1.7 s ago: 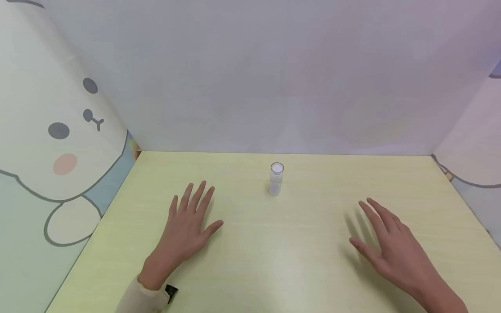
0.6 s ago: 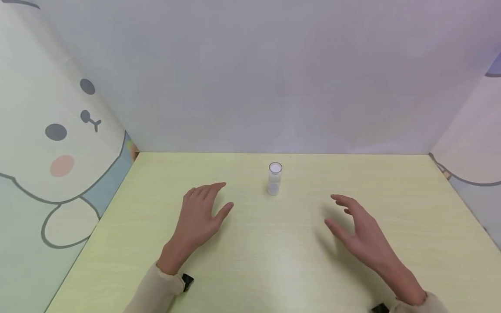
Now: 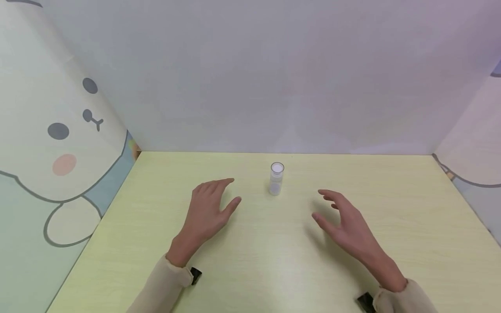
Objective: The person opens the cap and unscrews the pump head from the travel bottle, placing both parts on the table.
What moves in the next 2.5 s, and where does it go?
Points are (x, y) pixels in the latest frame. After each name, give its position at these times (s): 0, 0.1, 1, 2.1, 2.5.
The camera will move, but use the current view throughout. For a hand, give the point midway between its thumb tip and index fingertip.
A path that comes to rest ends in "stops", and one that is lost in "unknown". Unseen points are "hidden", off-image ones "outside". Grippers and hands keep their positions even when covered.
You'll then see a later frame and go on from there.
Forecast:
left hand: (236, 192) (239, 191) (254, 184) (275, 172) (280, 175)
right hand: (318, 205) (316, 204) (297, 198) (280, 185) (279, 184)

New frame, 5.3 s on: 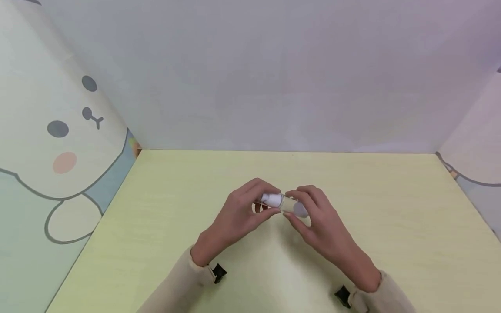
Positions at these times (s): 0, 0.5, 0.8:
clear plastic cap: (268, 200) (268, 187) (268, 188)
white pump head: (272, 200) (271, 190) (271, 190)
left hand: (279, 206) (276, 192) (274, 190)

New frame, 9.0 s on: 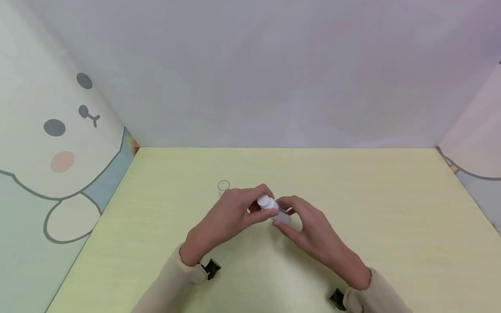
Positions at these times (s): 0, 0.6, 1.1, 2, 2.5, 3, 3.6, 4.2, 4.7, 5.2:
clear travel bottle body: (282, 217) (287, 214) (289, 215) (290, 214) stops
right hand: (276, 218) (279, 215) (281, 215) stops

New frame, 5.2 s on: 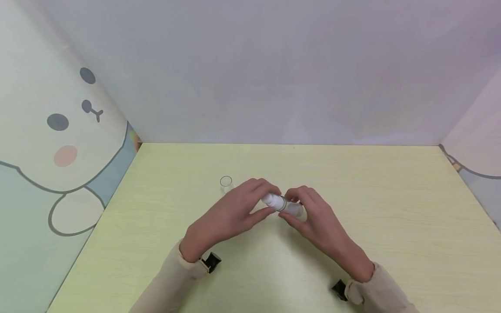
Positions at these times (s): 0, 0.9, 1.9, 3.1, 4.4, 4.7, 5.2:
white pump head: (273, 201) (273, 201) (273, 202) (273, 205) (272, 201) (269, 198) (265, 193)
left hand: (278, 208) (277, 206) (276, 206) (275, 210) (274, 206) (274, 205) (269, 199)

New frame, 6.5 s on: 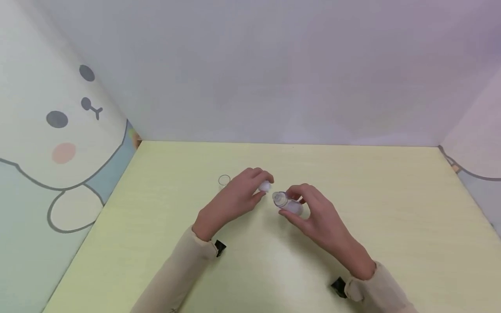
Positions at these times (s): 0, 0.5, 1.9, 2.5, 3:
clear travel bottle body: (287, 203) (287, 204) (285, 204) (285, 193) (288, 187)
left hand: (268, 190) (261, 190) (260, 186) (250, 198) (244, 217)
right hand: (287, 207) (285, 209) (283, 208) (284, 197) (288, 191)

